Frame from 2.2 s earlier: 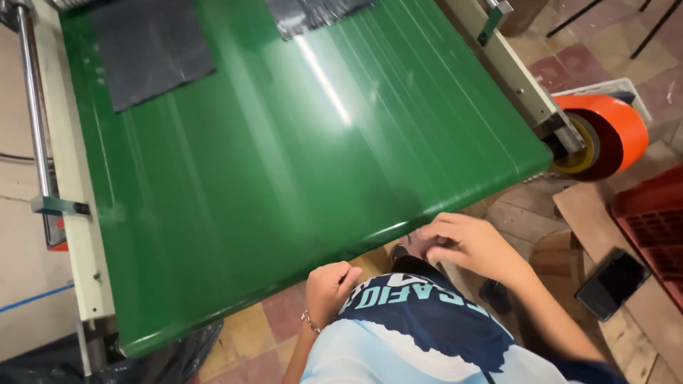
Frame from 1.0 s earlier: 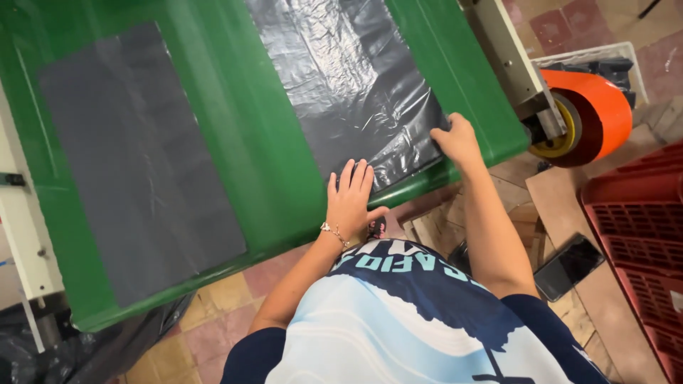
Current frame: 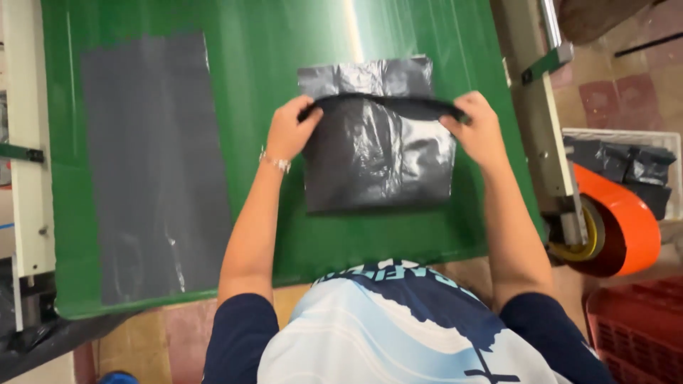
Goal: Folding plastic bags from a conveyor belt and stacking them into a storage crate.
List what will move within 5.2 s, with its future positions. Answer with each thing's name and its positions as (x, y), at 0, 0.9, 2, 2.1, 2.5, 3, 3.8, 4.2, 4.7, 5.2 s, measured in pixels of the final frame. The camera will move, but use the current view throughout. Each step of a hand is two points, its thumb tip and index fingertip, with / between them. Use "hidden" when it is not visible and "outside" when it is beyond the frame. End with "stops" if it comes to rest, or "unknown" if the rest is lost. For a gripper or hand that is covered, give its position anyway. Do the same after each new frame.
black plastic bag: (376, 139) (376, 117) (367, 159) (366, 159) (363, 161) (387, 178) (392, 169) (399, 172) stops
black plastic bag: (158, 169) (158, 169) (158, 169) (158, 169) (158, 169) (158, 169) (158, 169) (168, 189) (170, 183) (167, 183)
left hand: (321, 114)/(317, 109) (377, 111)/(371, 108) (364, 162)/(353, 133) (383, 167)/(377, 136) (331, 200)/(323, 168) (373, 189)/(368, 195) (344, 223)/(320, 188) (243, 293)/(207, 252) (226, 281)/(208, 257) (203, 285)/(192, 260)
right hand: (442, 122)/(449, 122) (413, 84)/(419, 68) (374, 186)/(379, 143) (356, 177)/(361, 134) (394, 167)/(412, 132) (370, 224)/(361, 211) (406, 216)/(406, 205) (243, 267)/(234, 243) (213, 265)/(203, 236) (217, 253)/(203, 256)

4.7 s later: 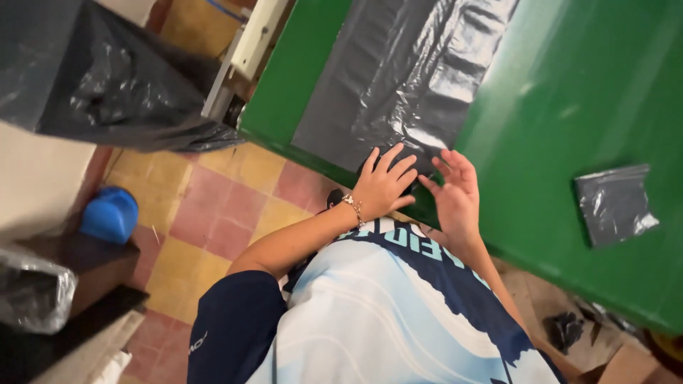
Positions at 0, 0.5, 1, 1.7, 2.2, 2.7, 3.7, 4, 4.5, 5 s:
black plastic bag: (406, 75) (402, 71) (417, 59) (420, 53) (421, 52) (411, 73) (423, 82) (420, 118) (426, 100) (537, 171)
left hand: (418, 201)/(413, 169) (395, 191)/(397, 163) (308, 140)/(325, 132) outside outside outside/(367, 12) (373, 114)/(367, 113) (423, 108)/(416, 121) (429, 77)/(418, 64) (570, 162)/(564, 146)
right hand: (446, 186)/(452, 153) (421, 171)/(414, 166) (448, 179)/(438, 170) (516, 16)/(520, 18) (487, 17)/outside (470, 85)/(469, 87) (409, 134)/(413, 95) (406, 155)/(400, 139) (448, 116)/(441, 114) (551, 195)/(582, 192)

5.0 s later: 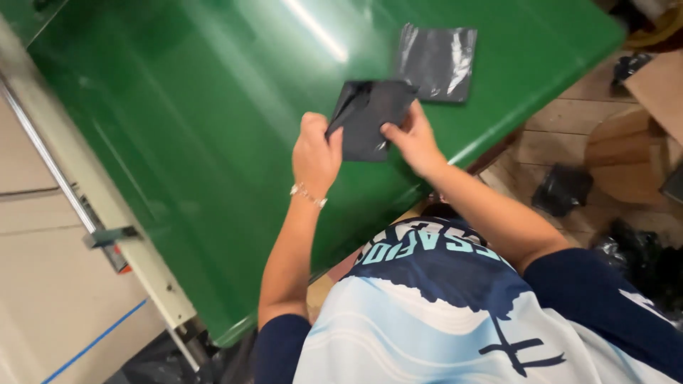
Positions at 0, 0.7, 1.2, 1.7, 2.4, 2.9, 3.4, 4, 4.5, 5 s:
black plastic bag: (370, 117) (429, 63) (499, 55) (648, 164) outside outside outside outside outside hidden
left hand: (340, 125)/(326, 123) (402, 60)/(382, 56) (472, 51)/(472, 39) (641, 143)/(656, 131) outside outside outside outside outside (567, 198)/(553, 181)
right hand: (384, 128)/(395, 99) (454, 68)/(473, 24) (495, 79)/(538, 13) (646, 164)/(648, 138) outside outside outside outside outside outside

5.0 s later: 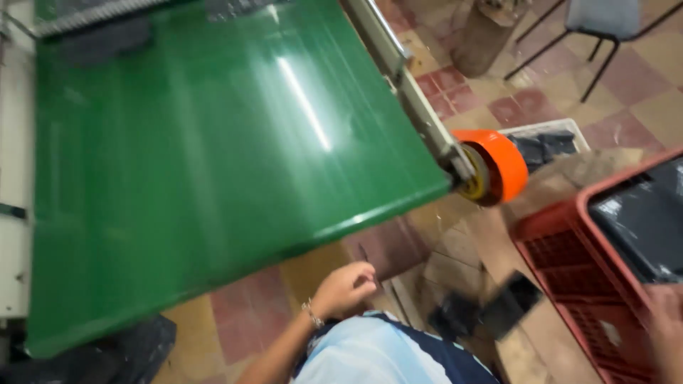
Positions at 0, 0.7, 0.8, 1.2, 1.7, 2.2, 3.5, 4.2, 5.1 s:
black plastic bag: (245, 7) (245, 7) (245, 7) (273, 149) (276, 135) (258, 122) (280, 120) (280, 147) (287, 151)
left hand: (378, 285)/(376, 270) (294, 284)/(293, 260) (295, 282)/(292, 255) (302, 264)/(295, 230) (302, 232)/(297, 221) (248, 227)/(249, 221) (267, 127)/(277, 131) (244, 168)/(228, 160) (269, 187)/(267, 191)
right hand: (643, 298)/(638, 274) (348, 193)/(356, 182) (358, 183)/(370, 174) (369, 200)/(398, 191) (370, 170)/(380, 154) (380, 179)/(369, 197) (310, 100)/(305, 91) (334, 162)/(327, 157) (288, 199)/(277, 163)

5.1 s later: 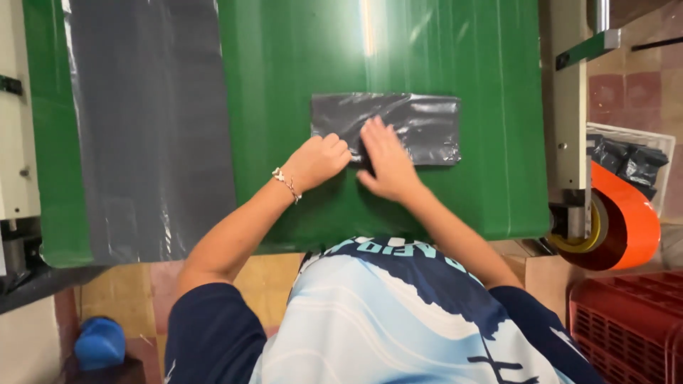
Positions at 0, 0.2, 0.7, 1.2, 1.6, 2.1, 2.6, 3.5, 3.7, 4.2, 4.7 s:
black plastic bag: (386, 129) (399, 146) (419, 144) stops
black plastic bag: (149, 123) (149, 123) (149, 123) (149, 123) (181, 147) (175, 139) (193, 59) (193, 59) (183, 72) (176, 90) (185, 109)
left hand: (343, 156)/(339, 160) (386, 178)/(373, 176) (394, 125)/(379, 127) (322, 236)/(299, 189) (170, 265)/(137, 229) (91, 209)/(88, 206) outside (89, 4)/(113, 19) (26, 18)/(103, 31) (98, 110)/(59, 81) (151, 171)/(147, 165)
right hand: (359, 176)/(362, 129) (376, 195)/(366, 179) (431, 161)/(434, 167) (358, 221)/(355, 197) (237, 260)/(209, 226) (225, 212)/(217, 207) (196, 11)/(194, 4) outside (177, 17)/(173, 14) (211, 105)/(198, 102) (163, 165)/(143, 149)

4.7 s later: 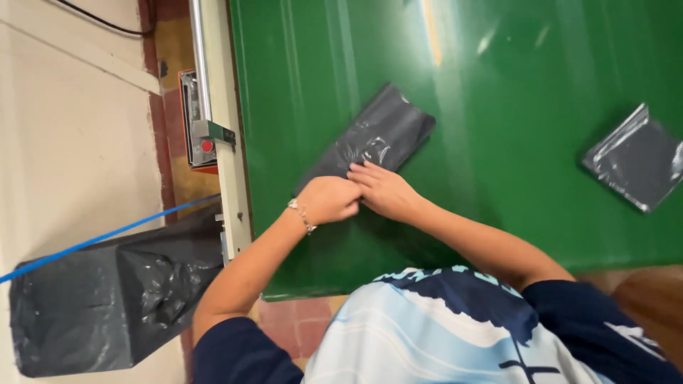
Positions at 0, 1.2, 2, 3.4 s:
black plastic bag: (370, 142) (539, 159) (593, 149) outside
left hand: (358, 203)/(350, 198) (528, 144)/(513, 137) (604, 131)/(596, 108) outside
right hand: (363, 197)/(352, 184) (592, 176)/(624, 164) (632, 159)/(678, 140) outside

